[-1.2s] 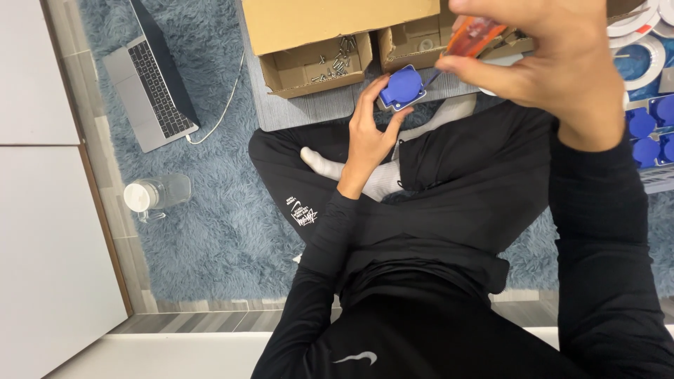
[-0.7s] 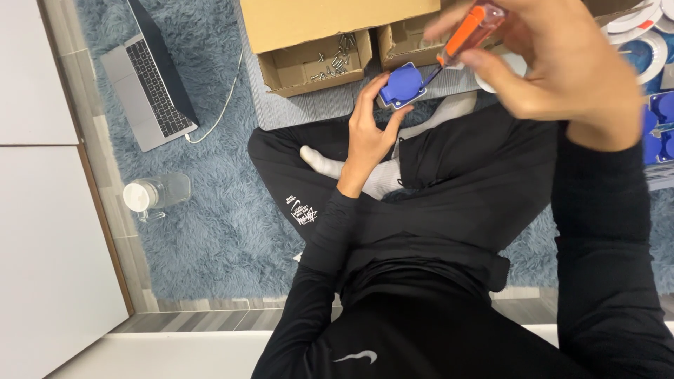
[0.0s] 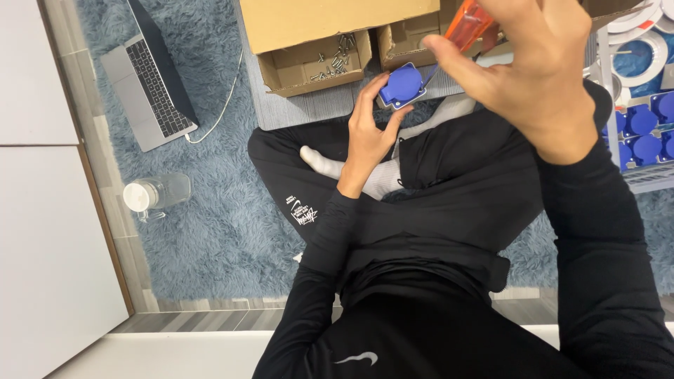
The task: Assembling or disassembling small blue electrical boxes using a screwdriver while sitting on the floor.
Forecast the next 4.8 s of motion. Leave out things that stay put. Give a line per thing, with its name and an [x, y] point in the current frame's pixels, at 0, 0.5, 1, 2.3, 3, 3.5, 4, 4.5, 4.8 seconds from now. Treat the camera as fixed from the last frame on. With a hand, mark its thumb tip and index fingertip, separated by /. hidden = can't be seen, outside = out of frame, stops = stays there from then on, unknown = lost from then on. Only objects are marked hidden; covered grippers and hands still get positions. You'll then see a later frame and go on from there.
right hand: [433, 29]/outside [448, 64]/[462, 13] [423, 48]/[459, 2] [467, 61]/[456, 7] [413, 60]/[467, 11] [445, 72]/[448, 8] [424, 44]/outside [431, 57]/[459, 6] [433, 21]/outside

